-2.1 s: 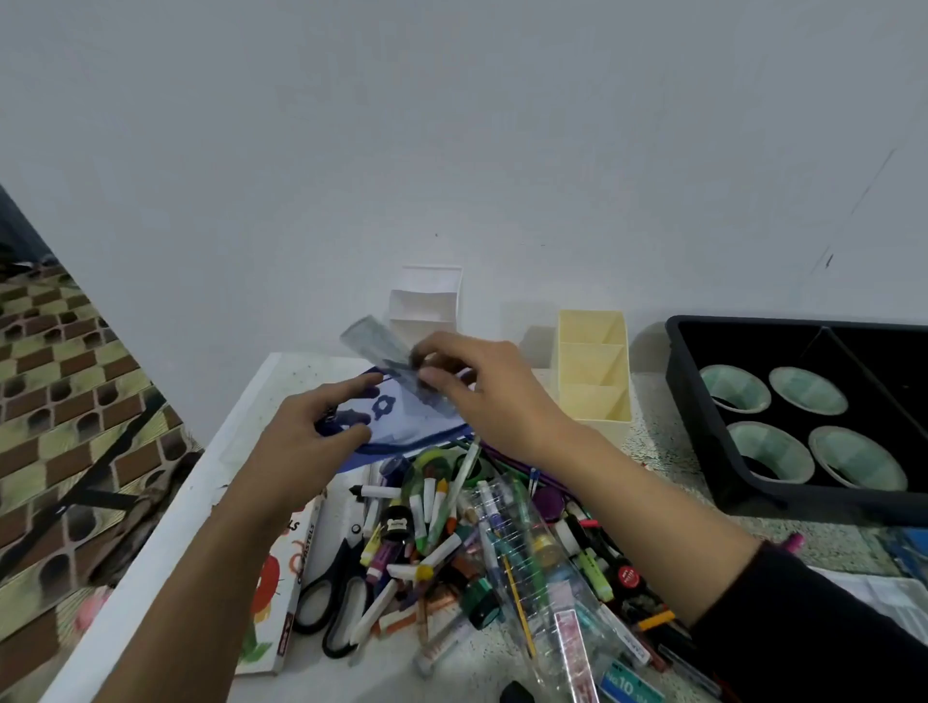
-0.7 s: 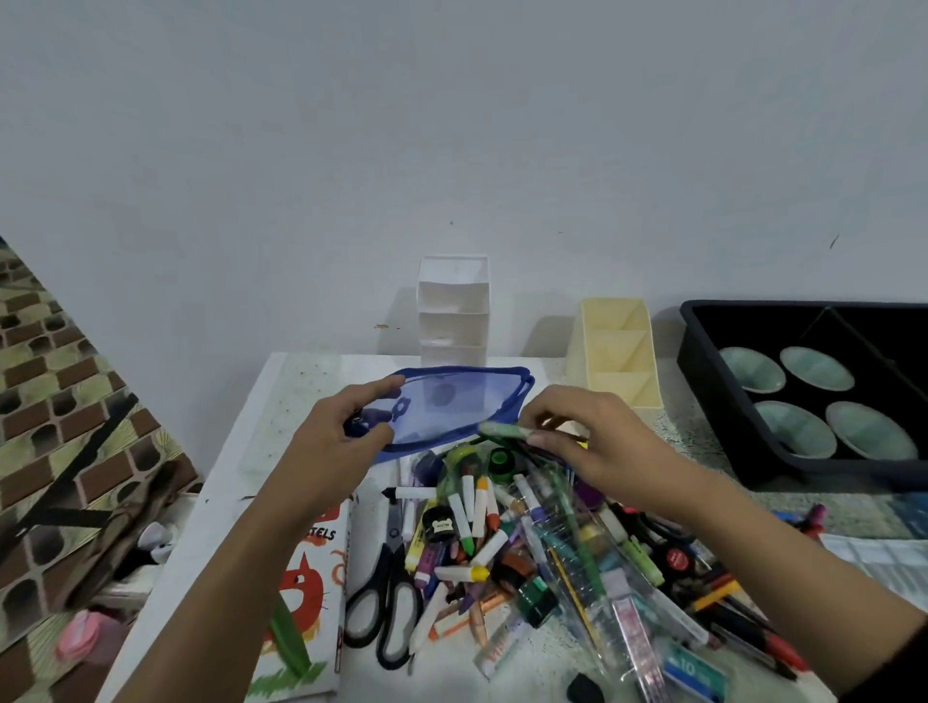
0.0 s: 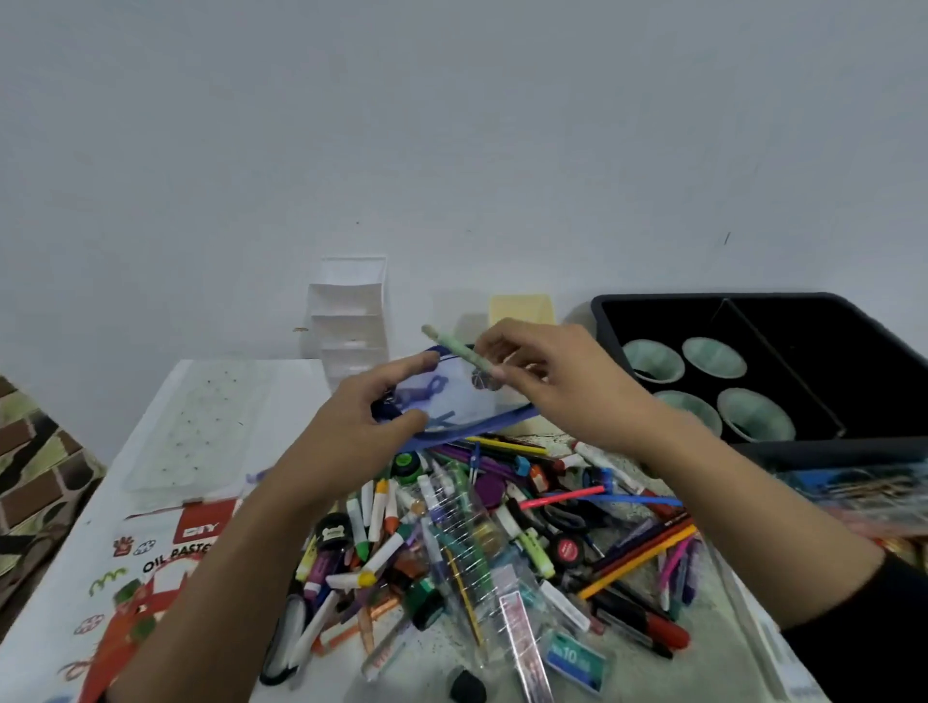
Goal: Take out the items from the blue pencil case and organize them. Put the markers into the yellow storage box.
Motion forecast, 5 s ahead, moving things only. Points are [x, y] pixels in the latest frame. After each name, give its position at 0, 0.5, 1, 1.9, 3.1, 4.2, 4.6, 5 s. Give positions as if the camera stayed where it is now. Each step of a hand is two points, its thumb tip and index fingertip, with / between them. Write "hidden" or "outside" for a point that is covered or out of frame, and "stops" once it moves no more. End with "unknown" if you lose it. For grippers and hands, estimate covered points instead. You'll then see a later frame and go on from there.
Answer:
blue mesh pencil case: [457, 396] [545, 368] [587, 365] [642, 373] [635, 399] stops
black marker with red cap: [647, 620] [647, 620] [647, 620] [647, 620] [656, 616] [522, 317] [520, 340] [549, 360]
white marker with red cap: [606, 467] [606, 467] [606, 467] [606, 467] [606, 467] [577, 449] [576, 455] [567, 427]
left hand: [423, 406]/[442, 348] [473, 386]/[499, 336] [556, 371]/[542, 355] [649, 398]/[625, 369] [631, 613]/[637, 588] [516, 322]/[511, 311] [520, 356]/[513, 345] [533, 367]/[533, 346]
right hand: [498, 363]/[483, 358] [632, 338]/[618, 341] [663, 423]/[657, 402] [696, 442]/[691, 439] [680, 573]/[665, 562] [626, 493]/[594, 441] [625, 498]/[599, 440] [615, 464]/[588, 422]

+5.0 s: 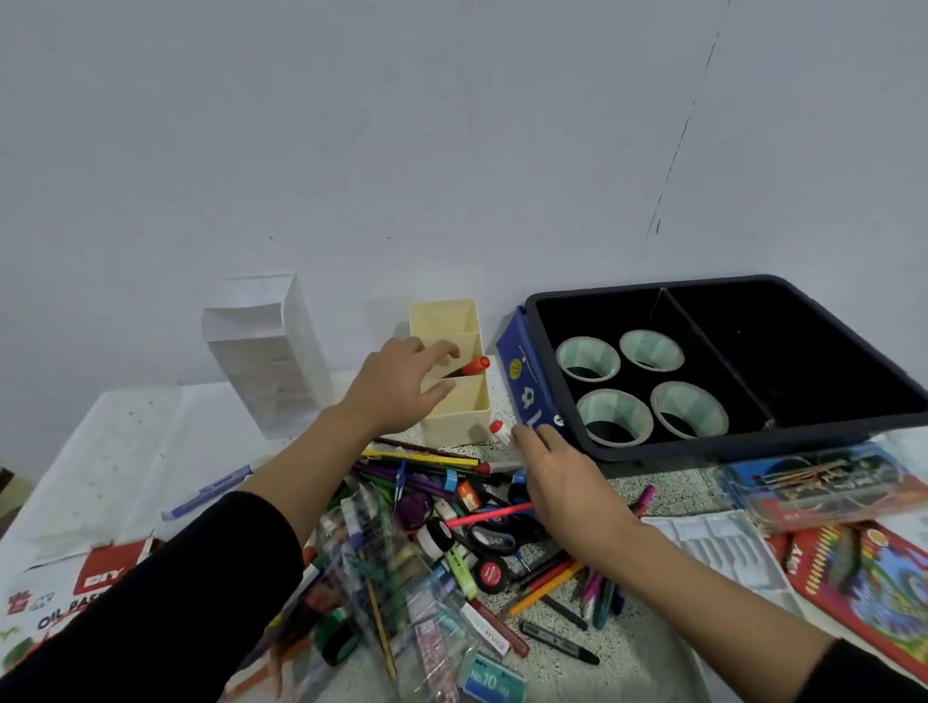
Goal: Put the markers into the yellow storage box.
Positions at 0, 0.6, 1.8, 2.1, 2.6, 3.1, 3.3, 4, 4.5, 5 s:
blue mesh pencil case: [528, 380] [528, 380] [528, 380] [528, 380] [528, 380] [528, 380] [528, 380] [528, 380] [512, 364] [519, 382]
white marker with red cap: [502, 433] [465, 352] [459, 353] [463, 358] [461, 358] [482, 362] [484, 363] [493, 370] stops
blue-topped drawing compass: [400, 478] [400, 478] [400, 478] [400, 478] [400, 478] [400, 478] [400, 478] [397, 467] [391, 415] [436, 417]
left hand: [455, 376]/[456, 354] [431, 391]/[422, 341] [431, 394]/[420, 385] [433, 394]/[421, 398] [431, 392]/[422, 402] [428, 388]/[423, 400] [395, 419]/[395, 423] [403, 465]/[386, 478] [395, 421]/[386, 434] [435, 411]/[425, 424]
right hand: [539, 472]/[511, 430] [475, 346]/[464, 341] [441, 362]/[457, 345] [450, 369]/[457, 350] [452, 368]/[458, 358] [462, 374]/[464, 348] [456, 394]/[452, 388] [529, 424]/[546, 408] [532, 420]/[551, 377] [575, 460]/[560, 438]

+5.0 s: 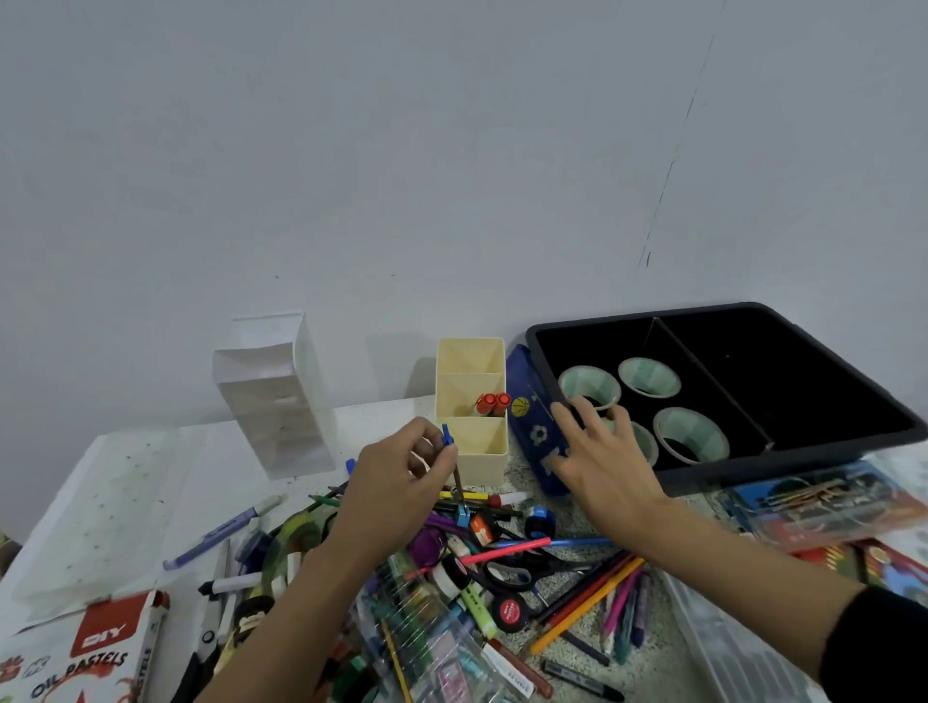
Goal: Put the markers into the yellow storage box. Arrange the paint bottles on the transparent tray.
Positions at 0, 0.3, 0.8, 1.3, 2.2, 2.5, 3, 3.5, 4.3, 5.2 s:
blue mesh pencil case: [534, 416] [536, 438] [540, 429] [539, 416] [541, 423] [535, 402] [537, 441] stops
blue-topped drawing compass: [451, 452] [477, 429] [499, 390] [526, 372] hidden hidden hidden hidden hidden hidden
orange paint bottle: [480, 528] [480, 528] [480, 528] [480, 528] [480, 528] [480, 528] [480, 528] [487, 537] [359, 508] [21, 557]
blue paint bottle: [539, 523] [539, 523] [539, 523] [539, 523] [539, 523] [539, 523] [535, 517] [531, 510] [453, 501] [62, 544]
left hand: [451, 447]/[442, 461] [474, 418]/[467, 426] [496, 376]/[500, 381] [530, 360]/[527, 360] [542, 351]/[537, 359] [461, 384]/[461, 394] [457, 508]/[460, 498] [498, 535]/[497, 505] [381, 525]/[375, 489] [46, 575]/[36, 549]
right hand: [587, 490]/[571, 469] [595, 538]/[573, 505] [544, 509]/[551, 515] [571, 494]/[553, 464] [569, 482]/[562, 467] [562, 455]/[565, 460] [544, 495]/[541, 489] [567, 535]/[528, 498] [443, 519]/[447, 486] [53, 566]/[68, 529]

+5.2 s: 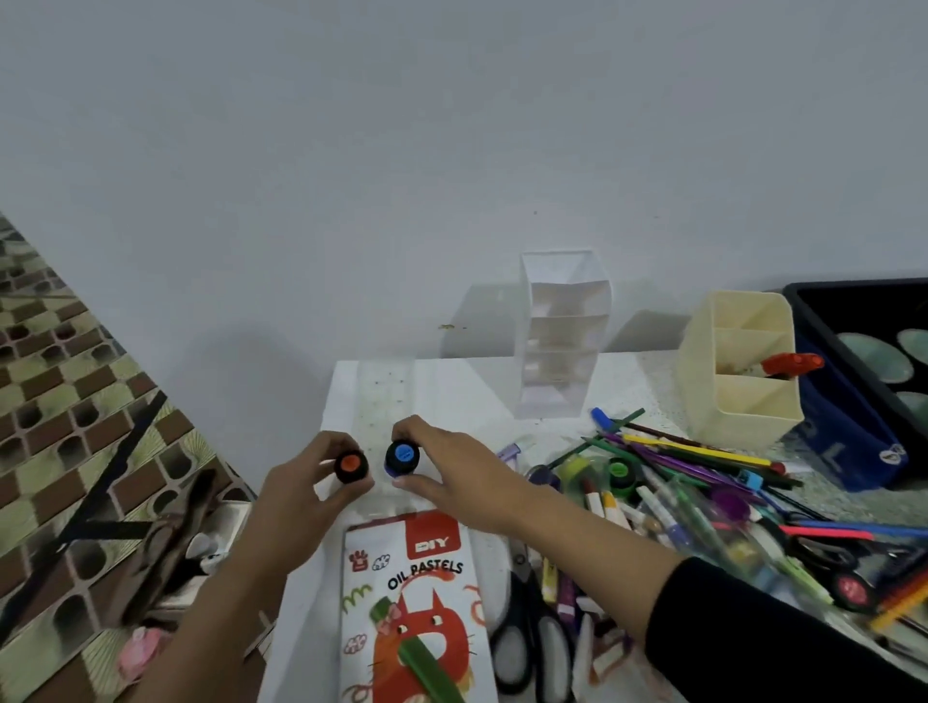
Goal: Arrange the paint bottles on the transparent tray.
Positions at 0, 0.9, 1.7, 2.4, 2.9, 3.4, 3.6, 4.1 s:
orange paint bottle: [351, 465] [432, 476] [433, 480] hidden hidden hidden [359, 410] [359, 410]
blue paint bottle: [402, 458] [463, 473] [464, 479] hidden hidden hidden [359, 437] [359, 437]
transparent dotted paint tray: [383, 420] [383, 420] [383, 420] [429, 404] [442, 422] [451, 412] [446, 402] [446, 402]
left hand: [371, 484]/[363, 459] [444, 486]/[438, 462] [438, 466]/[436, 441] [427, 464]/[392, 399] [379, 475]/[407, 403] [414, 450]/[423, 388] [493, 434]/[496, 394] [745, 503]/[740, 476]
right hand: [393, 477]/[397, 445] [464, 476]/[447, 470] [469, 467]/[461, 454] [555, 450]/[537, 439] [538, 446]/[524, 427] [588, 434]/[578, 424] [628, 434]/[625, 433] [780, 535]/[772, 513]

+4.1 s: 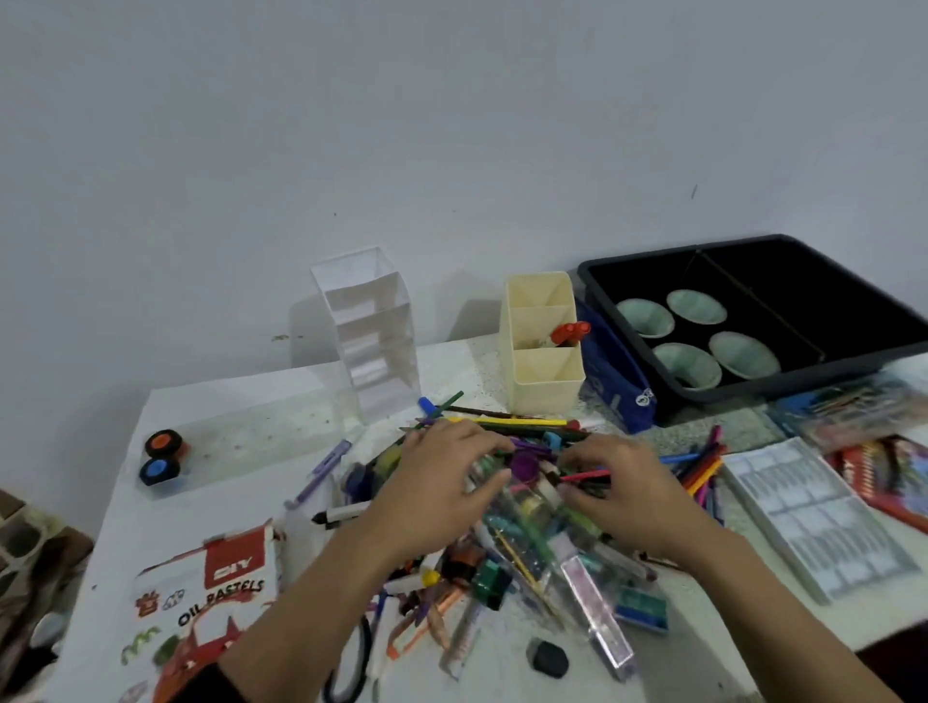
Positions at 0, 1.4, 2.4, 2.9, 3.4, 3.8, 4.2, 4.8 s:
purple paint bottle: [525, 465] [390, 426] [196, 451] [193, 458] [198, 460] [201, 450] stops
white paint bottle with black lid: hidden [467, 434] [231, 439] stops
oil pastels box: [203, 609] [203, 609] [203, 609] [203, 609] [203, 609] [203, 609] [203, 609] [170, 688]
left hand: [512, 464]/[517, 440] [397, 433]/[400, 408] [202, 457]/[202, 437] [199, 462]/[201, 442] [203, 454]/[212, 433] [194, 457]/[208, 431] [211, 479]/[219, 476] [261, 595]/[252, 520]
right hand: [555, 485]/[554, 467] [458, 449]/[445, 418] [235, 446]/[213, 427] [232, 454]/[221, 461] [238, 454]/[222, 452] [247, 448]/[236, 454] [257, 460]/[250, 458] [308, 595]/[319, 593]

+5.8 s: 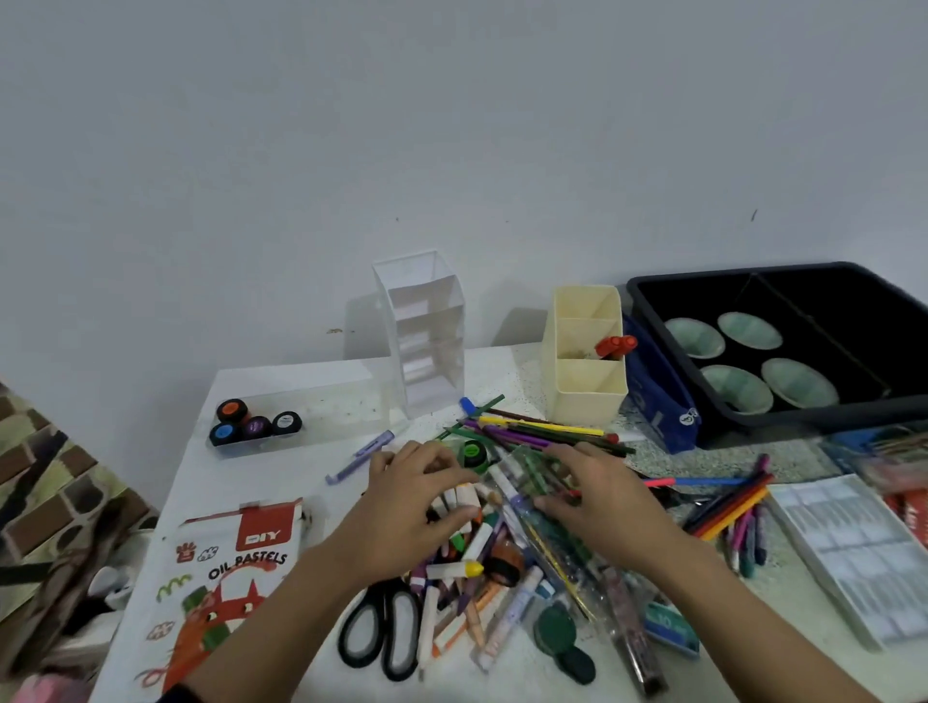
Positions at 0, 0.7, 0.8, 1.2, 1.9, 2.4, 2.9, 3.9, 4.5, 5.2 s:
clear ribbed plastic marker tray: [534, 507] [457, 477] [416, 453] [340, 445] [293, 439] [287, 471] [290, 467] [307, 463] [271, 471] [271, 471]
light purple pen: [362, 455] [362, 455] [362, 455] [362, 455] [362, 455] [362, 455] [362, 455] [368, 481] [385, 447] [385, 447]
left hand: [480, 504]/[485, 479] [397, 428]/[404, 420] [360, 426]/[364, 423] [244, 459]/[249, 432] [198, 420]/[238, 469] [226, 495]/[240, 471] [243, 491]/[262, 467] [279, 475]/[282, 450] [375, 473]/[386, 463] [429, 526]/[437, 503]
right hand: [532, 494]/[541, 443] [450, 435]/[447, 408] [420, 435]/[417, 400] [387, 429]/[390, 421] [354, 423]/[351, 412] [330, 476]/[325, 464] [344, 480]/[334, 420] [372, 467]/[359, 472] [471, 425]/[455, 428] [479, 461]/[466, 444]

